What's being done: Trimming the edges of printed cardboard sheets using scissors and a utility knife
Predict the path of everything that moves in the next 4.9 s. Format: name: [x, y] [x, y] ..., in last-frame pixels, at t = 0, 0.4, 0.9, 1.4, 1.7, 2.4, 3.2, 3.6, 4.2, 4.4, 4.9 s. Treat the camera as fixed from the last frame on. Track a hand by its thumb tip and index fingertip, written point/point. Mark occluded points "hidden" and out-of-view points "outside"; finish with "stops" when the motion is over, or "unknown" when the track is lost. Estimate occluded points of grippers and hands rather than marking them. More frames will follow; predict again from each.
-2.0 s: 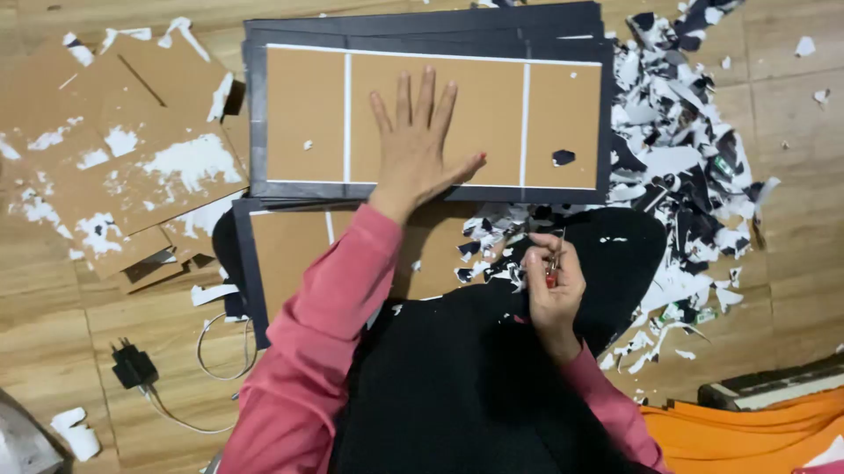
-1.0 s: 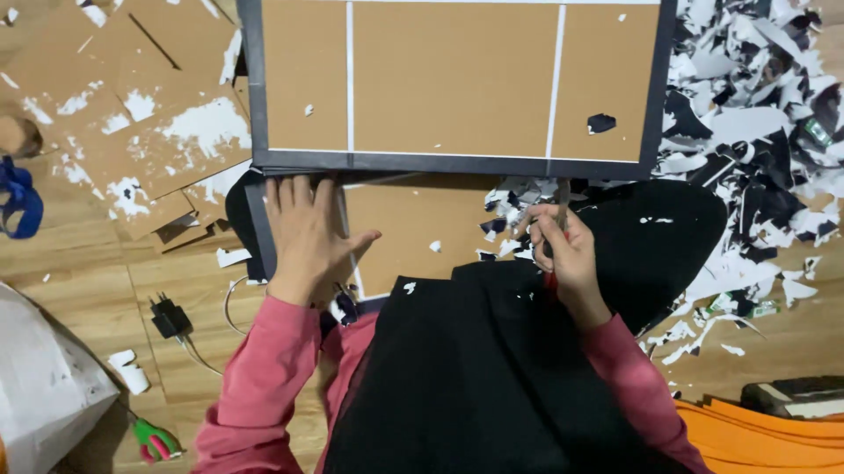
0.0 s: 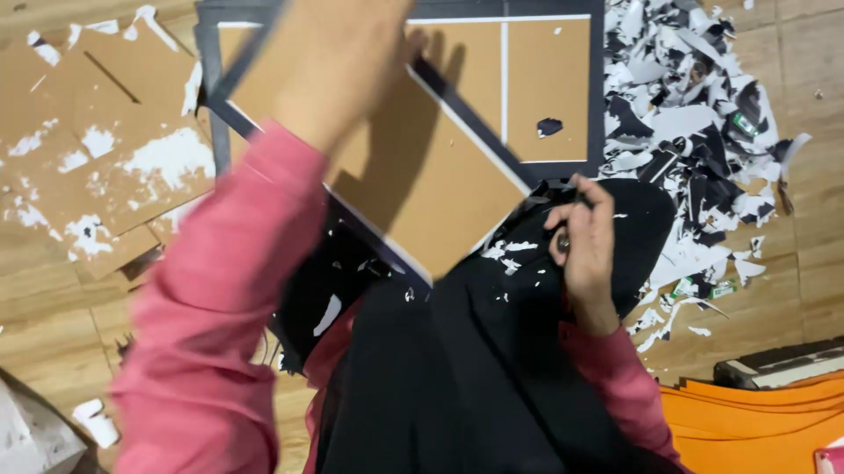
red utility knife: [574, 237] [547, 241] [568, 226] [563, 194] [557, 247] [525, 255] [774, 259] [818, 264] [744, 244] [723, 238] [660, 240]
brown cardboard sheet with navy printed cover: [348, 202] [376, 137] [370, 141] [396, 148] [390, 156] [391, 136] [435, 204] [514, 194] [387, 179] [357, 145] [381, 139]
right hand: [581, 206]/[576, 181] [533, 236]/[537, 192] [543, 207]/[535, 179] [569, 183]/[563, 149] [559, 239]/[542, 208] [517, 252]/[510, 213] outside outside unknown

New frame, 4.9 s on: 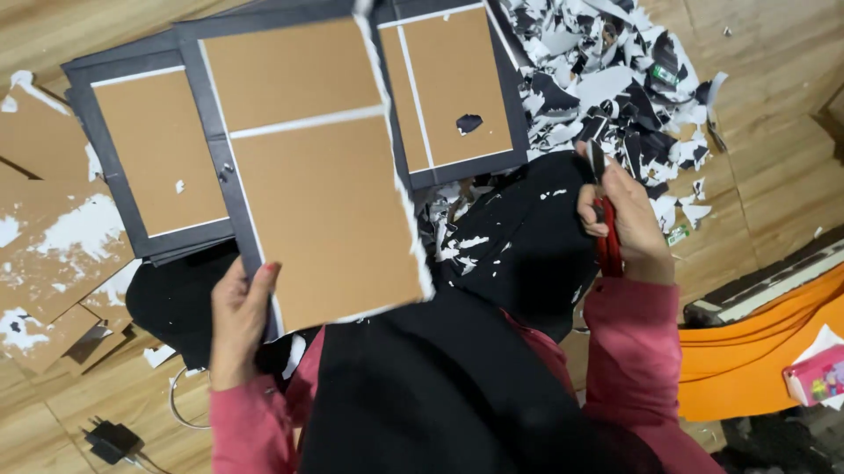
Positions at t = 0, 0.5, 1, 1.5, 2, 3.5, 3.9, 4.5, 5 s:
red utility knife: [605, 217] [578, 193] [530, 192] [545, 201] hidden [505, 242] [517, 230] [428, 232] [488, 241]
brown cardboard sheet with navy printed cover: [314, 169] [354, 193] [367, 210] [363, 211] [330, 179] [344, 151] [359, 135] [381, 111] [393, 114]
left hand: [272, 257]/[274, 265] [227, 229]/[238, 250] [246, 193]/[244, 210] [252, 189]/[244, 208] [166, 195]/[195, 205] [309, 239]/[310, 231] [340, 227]/[353, 215] [262, 216]/[298, 166] [408, 235]/[399, 218]
right hand: [607, 170]/[583, 145] [549, 172]/[548, 141] [499, 189]/[523, 176] [507, 188]/[538, 195] unknown

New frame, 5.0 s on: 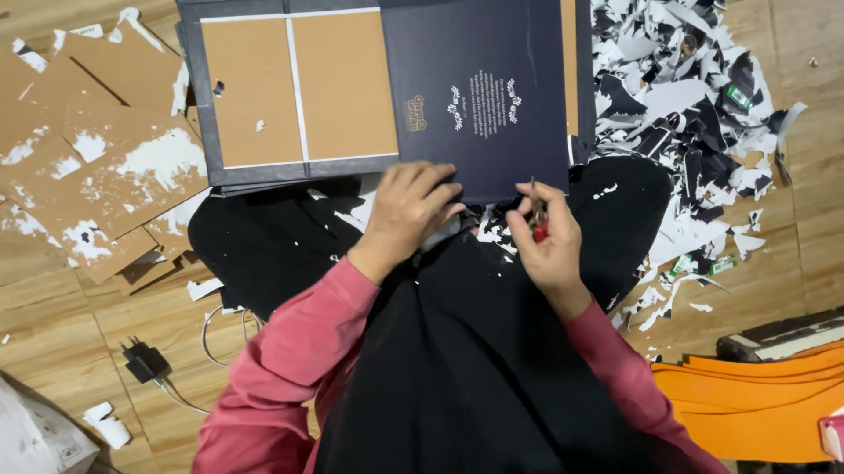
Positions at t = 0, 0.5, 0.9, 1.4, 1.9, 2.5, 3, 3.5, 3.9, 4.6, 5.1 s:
red utility knife: [538, 226] [704, 165] [663, 164] [663, 164] [663, 164] [663, 164] [663, 164] [663, 164] [656, 159] [740, 182] [744, 181]
brown cardboard sheet with navy printed cover: [475, 82] [482, 75] [487, 72] [474, 69] [470, 60] [483, 64] [459, 81] [384, 115] [414, 76] [424, 65] [304, 14]
left hand: [466, 203]/[459, 185] [459, 179]/[456, 194] [481, 191]/[470, 187] [474, 181]/[463, 190] [441, 170]/[441, 174] [327, 223]/[360, 225] [449, 176]/[442, 202] [398, 228]/[398, 224] [407, 175]/[401, 190] [459, 181]/[487, 138] [148, 42]/[67, 19]
right hand: [509, 213]/[519, 189] [690, 160]/[704, 154] [606, 177]/[620, 159] [483, 186]/[487, 185] [511, 153]/[509, 159] [517, 163]/[518, 174] [485, 200]/[488, 202] [802, 138]/[803, 143] [662, 178]/[675, 161] [721, 192]/[732, 183] [720, 188]/[736, 157]

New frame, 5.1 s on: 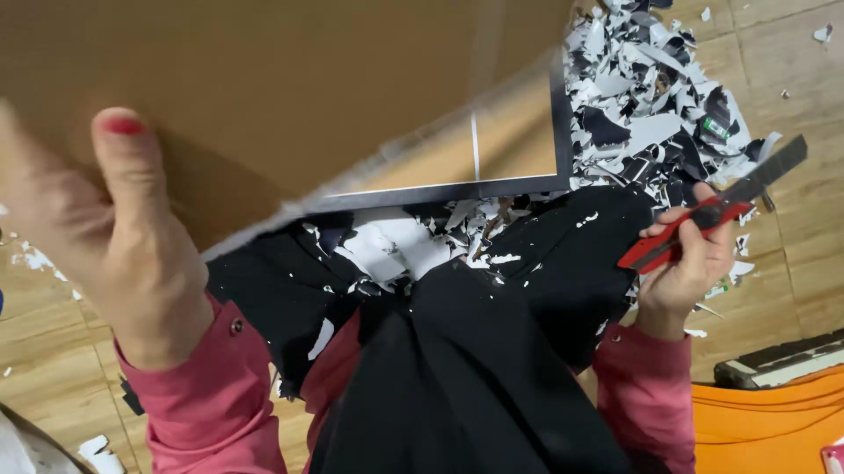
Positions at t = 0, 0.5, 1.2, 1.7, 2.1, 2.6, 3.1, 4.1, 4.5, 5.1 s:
red utility knife: [705, 217] [625, 243] [563, 166] [552, 283] [557, 252] [575, 251] [575, 267] [546, 264] [536, 243] [533, 237]
brown cardboard sheet with navy printed cover: [283, 86] [460, 191] [410, 171] [409, 162] [405, 160] [404, 157] [410, 165] [391, 178] [384, 181] [380, 183]
left hand: [144, 118]/[75, 104] [412, 177]/[385, 127] [489, 266]/[483, 277] [494, 162]/[471, 103] [492, 162]/[472, 104] [490, 162]/[471, 104] [491, 167]/[476, 108] [479, 186]/[462, 124] [472, 188]/[452, 127] [468, 191]/[448, 129]
right hand: [688, 221]/[702, 192] [614, 245]/[638, 206] [545, 179]/[566, 144] [552, 292]/[562, 261] [557, 263]/[568, 228] [573, 261]/[589, 223] [565, 278]/[562, 237] [517, 275]/[539, 228] [513, 253]/[529, 218] [517, 245]/[528, 228]

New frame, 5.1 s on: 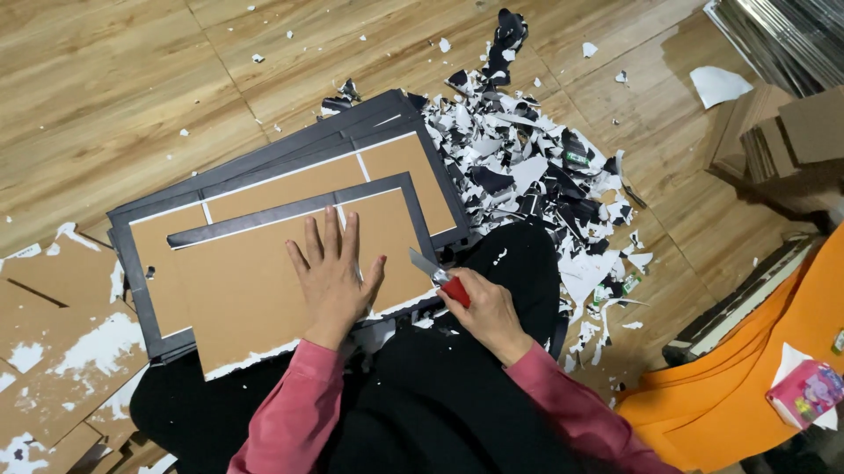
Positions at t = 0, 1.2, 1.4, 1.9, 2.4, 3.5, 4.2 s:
red utility knife: [448, 283] [475, 284] [478, 283] [465, 283] [431, 286] [544, 228] [456, 282]
brown cardboard sheet with navy printed cover: [306, 274] [311, 276] [310, 275] [313, 271] [299, 272] [302, 261] [298, 257]
left hand: [384, 259]/[354, 215] [384, 259]/[352, 216] [383, 260]/[351, 216] [430, 312]/[392, 241] [391, 308]/[367, 253] [418, 293]/[388, 234] [394, 244]/[362, 203]
right hand: [441, 294]/[445, 276] [455, 274]/[456, 278] [450, 277]/[452, 274] [445, 279]/[450, 286] [402, 295]/[410, 295] [521, 233]/[536, 209] [466, 296]/[451, 268]

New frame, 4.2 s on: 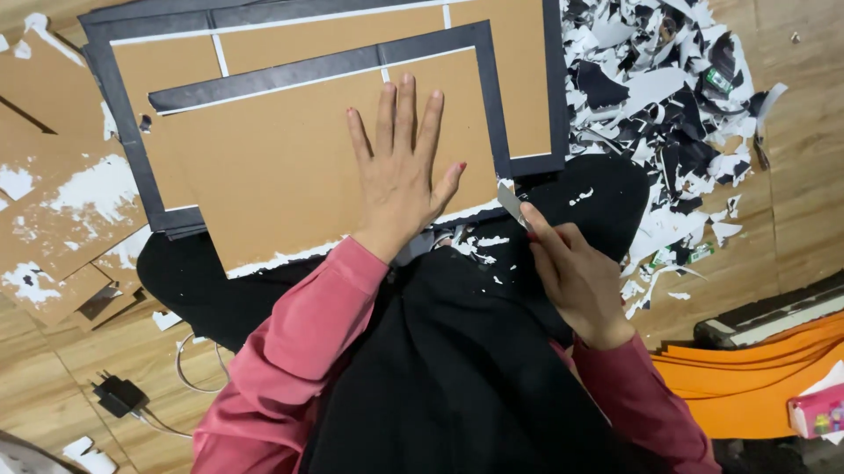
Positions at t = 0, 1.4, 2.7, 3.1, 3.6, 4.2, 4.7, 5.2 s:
red utility knife: [530, 228] [518, 232] [527, 238] [631, 205] [520, 243] [546, 217] [503, 255] [509, 252]
brown cardboard sheet with navy printed cover: [340, 149] [337, 157] [336, 157] [395, 148] [382, 222] [344, 116] [350, 119] [351, 130]
left hand: [465, 160]/[439, 91] [462, 172]/[441, 101] [427, 159]/[415, 98] [288, 172]/[214, 96] [297, 165]/[286, 176] [257, 129]/[245, 148] [303, 139]/[231, 93] [366, 292]/[323, 294]
right hand: [537, 248]/[530, 210] [514, 233]/[520, 186] [501, 231]/[502, 220] [581, 187]/[592, 182] [514, 211]/[508, 212] [549, 198]/[548, 152] [504, 261]/[492, 218] [490, 247]/[494, 214]

